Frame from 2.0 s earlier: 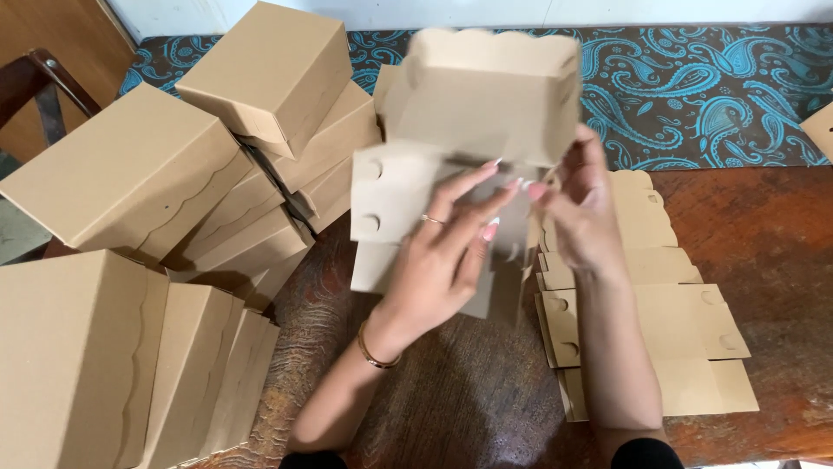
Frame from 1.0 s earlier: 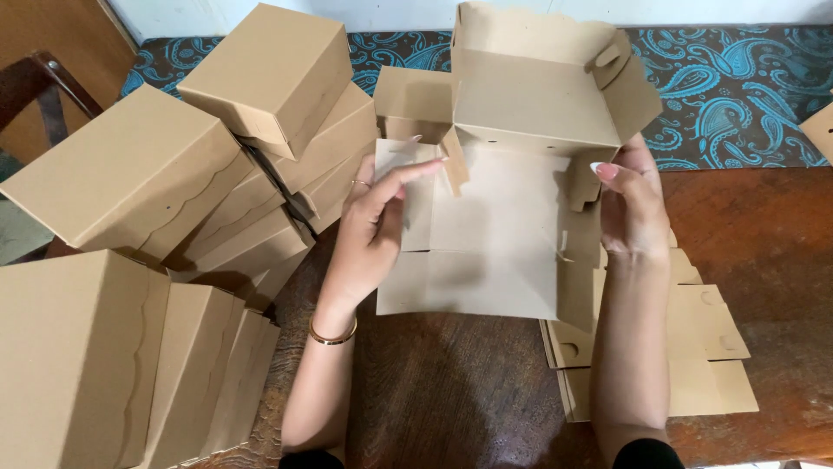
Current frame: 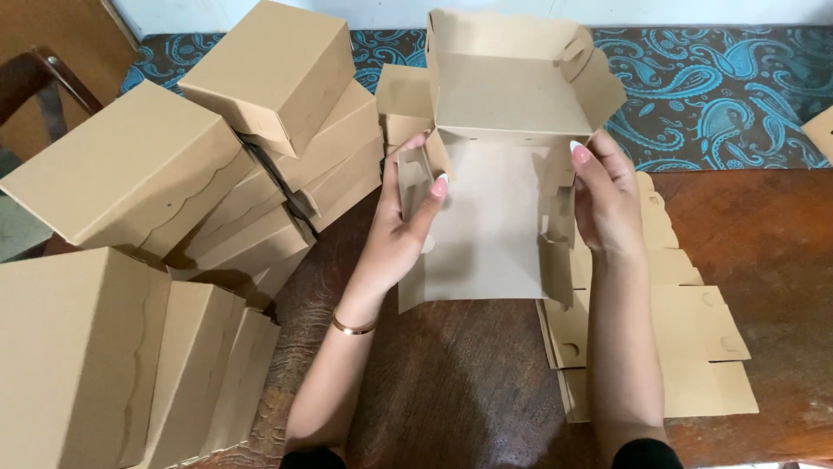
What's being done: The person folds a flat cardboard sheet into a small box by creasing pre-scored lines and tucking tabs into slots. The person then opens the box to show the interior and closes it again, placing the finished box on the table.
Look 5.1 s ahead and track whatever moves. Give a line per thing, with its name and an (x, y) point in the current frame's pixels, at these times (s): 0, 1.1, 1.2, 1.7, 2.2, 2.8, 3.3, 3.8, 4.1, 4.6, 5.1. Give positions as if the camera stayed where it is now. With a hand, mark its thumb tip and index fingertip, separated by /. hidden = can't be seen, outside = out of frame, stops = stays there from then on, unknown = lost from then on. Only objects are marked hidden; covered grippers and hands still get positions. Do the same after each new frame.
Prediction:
brown cardboard box with scalloped lid: (505, 150) (517, 146) (518, 145) (528, 146) (534, 153) (533, 152) (533, 154) (526, 150) (520, 158) (499, 155) (463, 140)
left hand: (439, 178)/(422, 132) (433, 182)/(442, 176) (440, 183)/(449, 184) (458, 190)/(463, 188) (461, 195)/(463, 188) (465, 196)/(469, 190) (468, 195)/(467, 184) (482, 205)/(454, 138) (482, 208)/(458, 152) (474, 199)/(437, 161) (386, 177)/(372, 149)
right hand: (575, 147)/(564, 121) (481, 188)/(482, 186) (483, 189)/(484, 186) (499, 186)/(497, 168) (499, 196)/(491, 166) (503, 199)/(495, 171) (496, 204)/(493, 169) (486, 212)/(501, 165) (483, 211)/(489, 172) (470, 228)/(468, 175) (579, 204)/(574, 128)

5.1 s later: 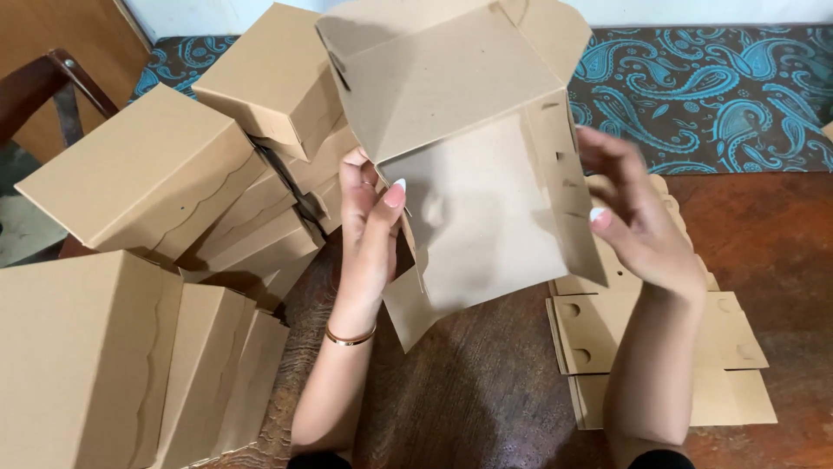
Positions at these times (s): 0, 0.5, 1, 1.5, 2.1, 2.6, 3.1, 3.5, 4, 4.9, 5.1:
brown cardboard box with scalloped lid: (475, 146) (516, 120) (517, 106) (535, 105) (431, 153) (443, 212) (467, 249) (466, 248) (475, 236) (467, 221) (468, 213)
left hand: (396, 183)/(383, 154) (400, 199)/(395, 116) (473, 203)/(412, 128) (500, 224)/(399, 146) (567, 281)/(535, 254) (585, 330)/(572, 270) (581, 311)/(572, 253) (572, 291)/(565, 274) (557, 267)/(565, 275) (519, 229)/(532, 224) (518, 226)/(529, 225)
right hand: (594, 212)/(588, 134) (634, 155)/(593, 135) (625, 155)/(602, 119) (648, 158)/(601, 125) (557, 193)/(577, 180) (548, 235)/(561, 222) (520, 255)/(538, 245) (521, 249)/(533, 252) (541, 211)/(545, 217) (548, 204)/(541, 215) (544, 209)/(537, 218)

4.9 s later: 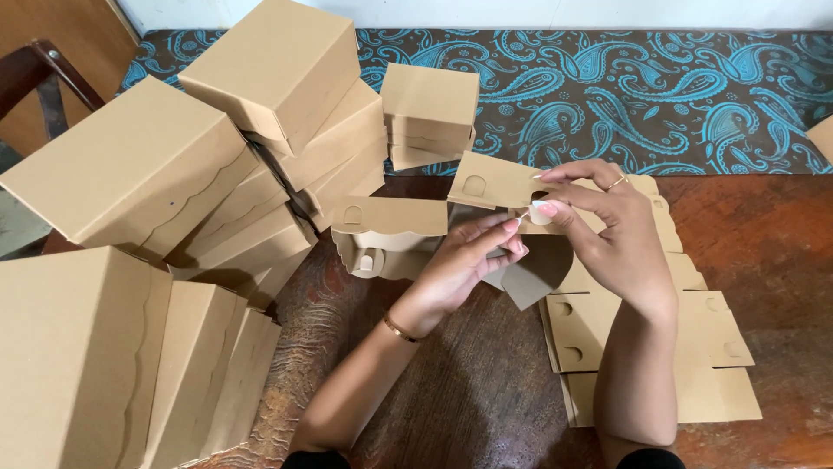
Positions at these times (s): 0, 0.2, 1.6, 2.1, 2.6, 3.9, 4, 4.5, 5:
brown cardboard box with scalloped lid: (462, 219) (463, 211) (444, 203) (452, 197) (461, 199) (542, 133) (558, 120) (528, 118) (517, 107)
left hand: (513, 227)/(526, 223) (512, 225)/(523, 223) (516, 205)/(511, 201) (497, 207)/(490, 193) (495, 215)/(491, 206) (474, 221)/(480, 200) (458, 214)/(440, 177) (482, 202)/(478, 157) (462, 192)/(440, 144)
right hand: (543, 202)/(536, 213) (539, 207)/(532, 216) (530, 199)/(533, 136) (518, 211)/(527, 139) (510, 224)/(529, 152) (709, 128)/(662, 125) (730, 123)/(673, 111) (695, 130)/(645, 120) (502, 280)/(531, 246)

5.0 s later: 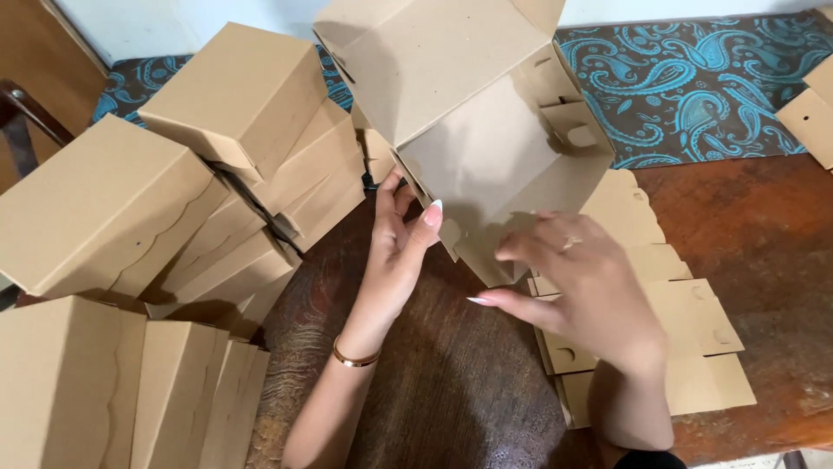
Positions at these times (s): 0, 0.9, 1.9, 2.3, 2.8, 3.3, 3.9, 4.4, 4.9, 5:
brown cardboard box with scalloped lid: (482, 120) (469, 109) (503, 108) (512, 114) (498, 111) (494, 109) (506, 110) (503, 111) (512, 146) (506, 150)
left hand: (432, 210)/(410, 160) (415, 202)/(408, 228) (427, 208)/(437, 189) (429, 215)/(442, 189) (433, 226)/(446, 205) (432, 226)/(442, 206) (432, 231)/(449, 210) (430, 225)/(448, 205) (439, 217)/(448, 214) (438, 214)/(453, 213)
right hand: (480, 296)/(507, 259) (478, 245)/(486, 236) (483, 217)/(484, 215) (476, 225)/(483, 219) (470, 229)/(473, 205) (470, 233)/(469, 206) (474, 233)/(463, 199) (471, 237)/(469, 202) (477, 237)/(464, 204) (473, 237)/(455, 210)

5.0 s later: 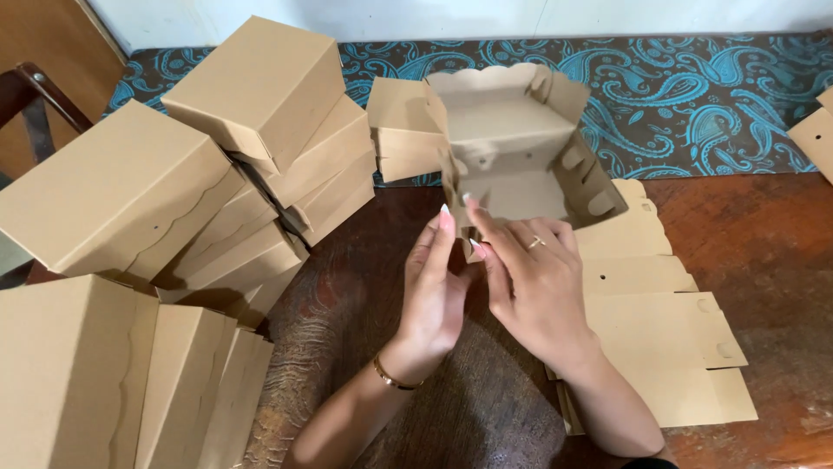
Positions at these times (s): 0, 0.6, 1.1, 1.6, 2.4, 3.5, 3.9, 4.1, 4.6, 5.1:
brown cardboard box with scalloped lid: (521, 156) (490, 141) (472, 128) (483, 128) (520, 139) (495, 160) (493, 154) (467, 154) (473, 168) (520, 151)
left hand: (451, 217)/(465, 216) (481, 251)/(440, 177) (479, 260)/(407, 170) (465, 259)/(424, 170) (486, 276)/(452, 176) (467, 254)/(396, 183) (460, 249)/(389, 190) (447, 243)/(367, 192) (442, 255)/(360, 194) (470, 262)/(385, 166)
right hand: (484, 241)/(468, 213) (489, 259)/(503, 215) (500, 262)/(483, 229) (453, 296)/(481, 227) (509, 261)/(500, 257) (475, 275)/(479, 275) (483, 272)/(478, 278) (462, 271)/(461, 271) (465, 284)/(451, 271) (503, 274)/(471, 248)

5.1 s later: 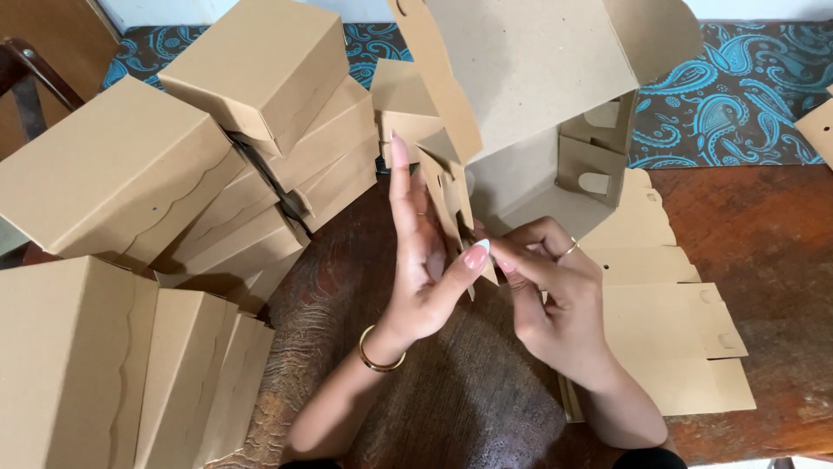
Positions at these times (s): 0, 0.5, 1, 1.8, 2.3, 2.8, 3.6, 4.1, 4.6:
brown cardboard box with scalloped lid: (536, 130) (523, 126) (531, 129) (465, 122) (521, 149) (580, 170) (483, 142) (509, 188) (506, 181)
left hand: (482, 246)/(393, 145) (479, 230)/(399, 143) (494, 237)/(406, 144) (468, 227)/(371, 160) (449, 221)/(388, 150) (493, 246)/(447, 165) (401, 189)/(392, 136) (422, 197)/(428, 200) (414, 188)/(437, 180)
right hand: (512, 259)/(481, 232) (514, 250)/(483, 233) (529, 257)/(487, 237) (465, 272)/(463, 256) (479, 284)/(464, 247) (499, 233)/(494, 210) (639, 190)/(648, 148) (578, 173)/(580, 138) (562, 160)/(565, 167)

